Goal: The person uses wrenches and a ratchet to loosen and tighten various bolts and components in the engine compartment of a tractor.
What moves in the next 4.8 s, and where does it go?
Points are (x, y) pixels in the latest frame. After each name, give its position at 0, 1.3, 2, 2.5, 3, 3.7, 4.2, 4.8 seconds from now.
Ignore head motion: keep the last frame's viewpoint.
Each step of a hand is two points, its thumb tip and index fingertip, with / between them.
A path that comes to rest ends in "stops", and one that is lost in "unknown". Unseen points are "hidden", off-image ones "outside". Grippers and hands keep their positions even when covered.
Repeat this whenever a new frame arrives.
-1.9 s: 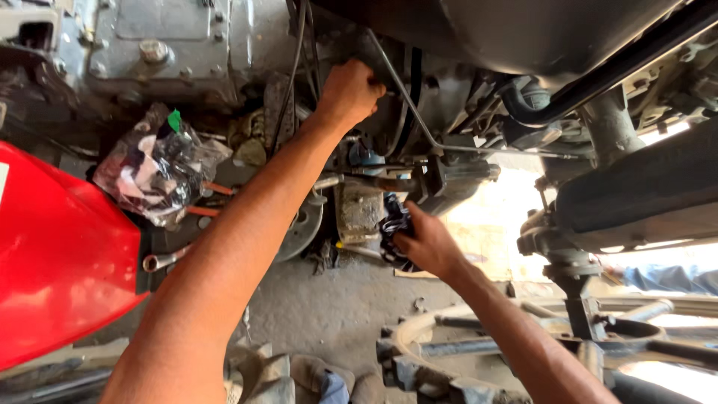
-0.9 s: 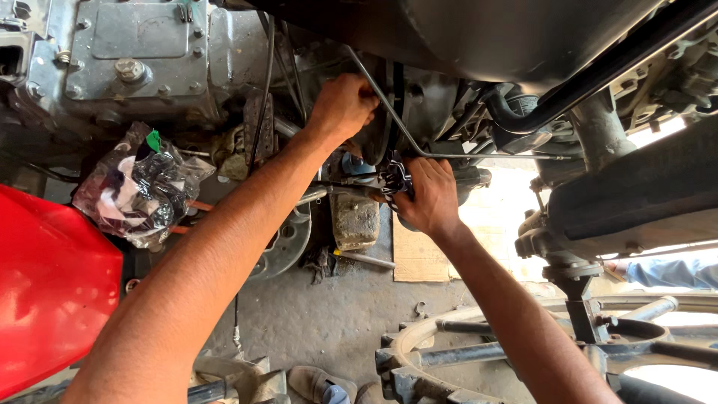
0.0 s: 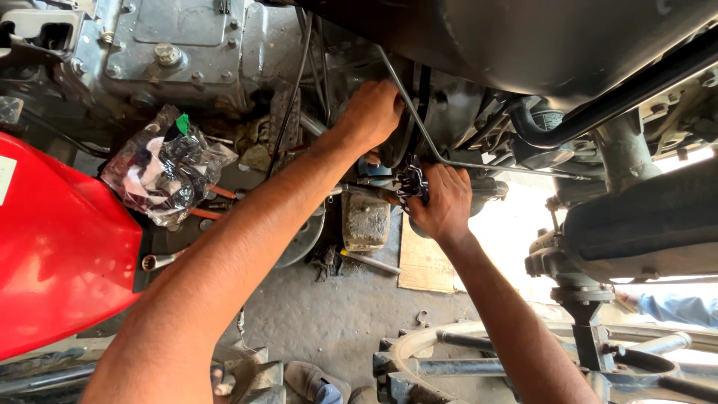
black and white striped cloth: (412, 183) (427, 179) (438, 146) (359, 149) (358, 146) (204, 130) (201, 158) (201, 158)
silver offset ring wrench: (167, 259) (167, 259) (167, 259) (167, 259) (311, 237) (444, 347) (433, 359) (381, 234)
left hand: (401, 101)/(401, 97) (407, 90)/(393, 92) (421, 115)/(419, 151) (366, 140)/(360, 122) (368, 120)/(370, 105) (188, 87)/(200, 85) (390, 170)/(409, 175) (363, 182)/(384, 192)
right hand: (417, 191)/(422, 174) (419, 192)/(420, 176) (423, 167)/(432, 134) (281, 232)/(265, 214) (325, 240)/(322, 228) (461, 292)/(454, 276) (441, 276)/(436, 277) (385, 271)/(376, 264)

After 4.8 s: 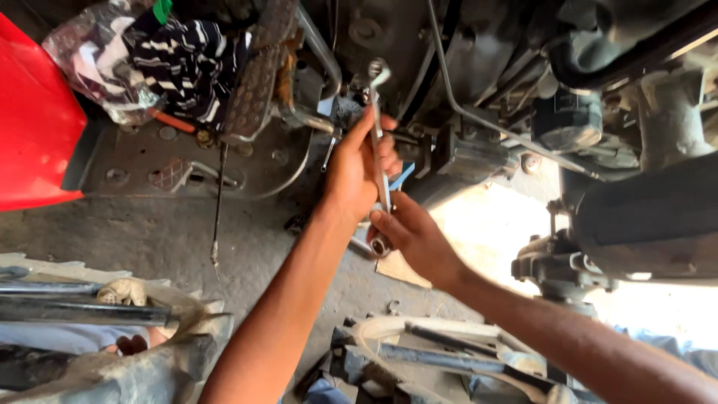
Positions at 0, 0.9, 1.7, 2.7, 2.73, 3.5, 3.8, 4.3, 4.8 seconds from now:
silver offset ring wrench: (378, 157) (413, 79) (408, 95) (400, 95) (404, 91) (398, 97) (411, 82) (399, 92) (422, 56)
left hand: (369, 113)/(389, 129) (407, 33)/(415, 33) (410, 25)/(420, 26) (415, 21)/(422, 25) (416, 23)/(422, 26) (422, 25)/(428, 23) (416, 26)/(423, 25) (423, 29)/(425, 30) (416, 32)/(422, 28)
right hand: (375, 212)/(367, 207) (413, 99)/(400, 86) (388, 138)/(371, 129) (381, 143)/(363, 141) (381, 132)/(363, 133) (373, 145)/(371, 150) (394, 108)/(371, 109) (371, 145)/(366, 150) (409, 64)/(385, 72)

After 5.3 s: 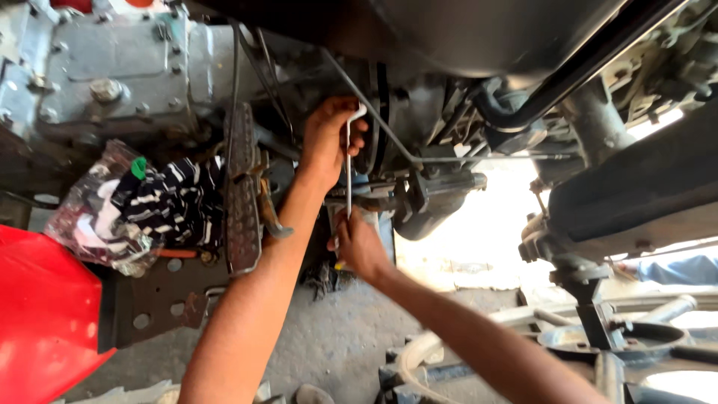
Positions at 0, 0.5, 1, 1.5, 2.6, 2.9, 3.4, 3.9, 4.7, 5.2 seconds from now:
silver offset ring wrench: (348, 177) (352, 172) (346, 188) (353, 174) (361, 167) (353, 182) (360, 151) (346, 180) (349, 187) (350, 175)
right hand: (341, 221)/(339, 223) (343, 198)/(335, 203) (348, 241)/(338, 237) (344, 202)/(331, 202) (354, 175)/(332, 174) (348, 219)/(340, 220) (357, 169)/(339, 184) (347, 237)/(337, 221) (346, 226)/(340, 206) (349, 216)/(344, 210)

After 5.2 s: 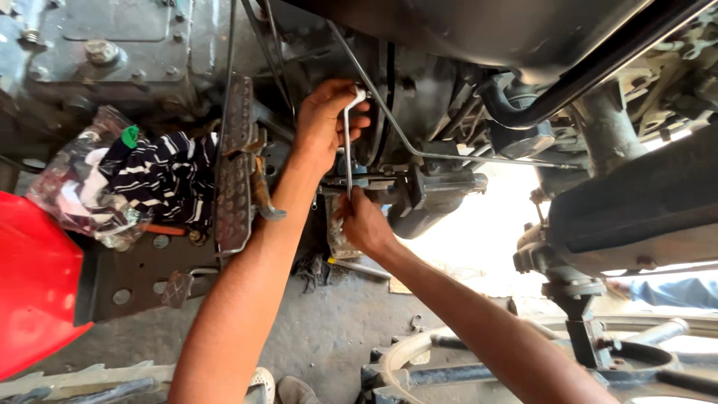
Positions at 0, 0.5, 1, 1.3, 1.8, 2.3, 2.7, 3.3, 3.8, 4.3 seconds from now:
silver offset ring wrench: (349, 163) (347, 169) (359, 159) (344, 163) (363, 136) (346, 168) (349, 154) (385, 141) (352, 155) (344, 155)
right hand: (345, 205)/(340, 199) (348, 217)/(336, 220) (360, 191)/(357, 188) (335, 203)/(331, 189) (369, 158)/(351, 158) (348, 215)/(338, 190) (341, 197)/(338, 185) (392, 171)/(379, 164) (356, 176)/(347, 177) (340, 199)/(335, 194)

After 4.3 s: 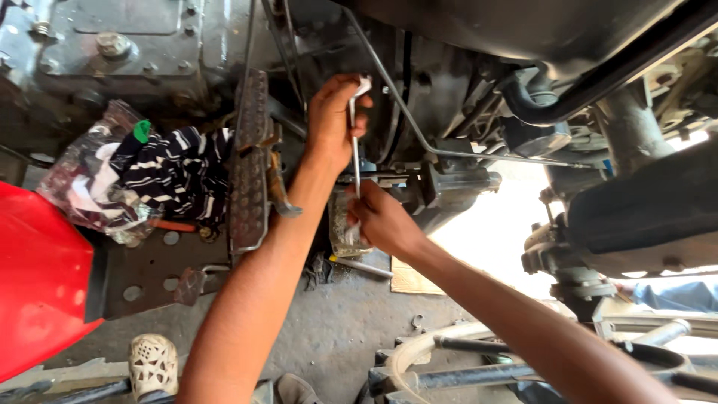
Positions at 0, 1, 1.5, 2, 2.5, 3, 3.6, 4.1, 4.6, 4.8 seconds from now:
silver offset ring wrench: (356, 155) (389, 125) (364, 155) (371, 160) (379, 154) (364, 162) (362, 165) (371, 153) (355, 158) (362, 164)
right hand: (351, 199)/(345, 194) (411, 147)/(400, 149) (355, 186)/(356, 170) (377, 202)/(375, 180) (383, 195)/(370, 174) (354, 205)/(352, 204) (354, 212)/(353, 219) (385, 192)/(356, 171) (346, 193)/(344, 198) (354, 209)/(346, 193)

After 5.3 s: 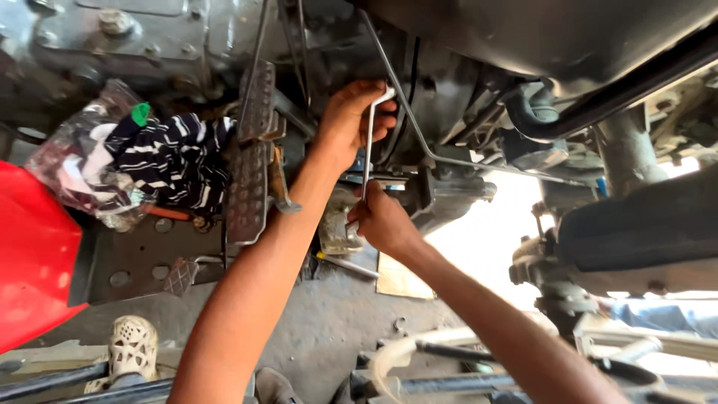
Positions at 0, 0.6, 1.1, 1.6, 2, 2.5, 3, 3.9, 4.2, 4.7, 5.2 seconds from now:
silver offset ring wrench: (368, 162) (394, 230) (413, 222) (415, 218) (417, 232) (427, 228) (420, 203) (411, 192) (403, 193) (400, 182) (417, 130)
left hand: (378, 91)/(382, 91) (384, 81)/(381, 91) (381, 80)/(380, 83) (386, 85)/(380, 99) (389, 97)/(384, 88) (376, 89)/(377, 83) (390, 79)/(385, 97) (398, 84)/(395, 91) (395, 82)/(392, 80) (374, 77)/(380, 82) (377, 80)/(385, 82)
right hand: (361, 204)/(355, 193) (410, 270)/(392, 267) (422, 257)/(407, 252) (426, 254)/(410, 249) (428, 263)/(410, 258) (435, 261)/(412, 257) (429, 234)/(407, 227) (417, 222)/(397, 210) (410, 229)/(394, 218) (403, 206)/(384, 194) (442, 135)/(424, 124)

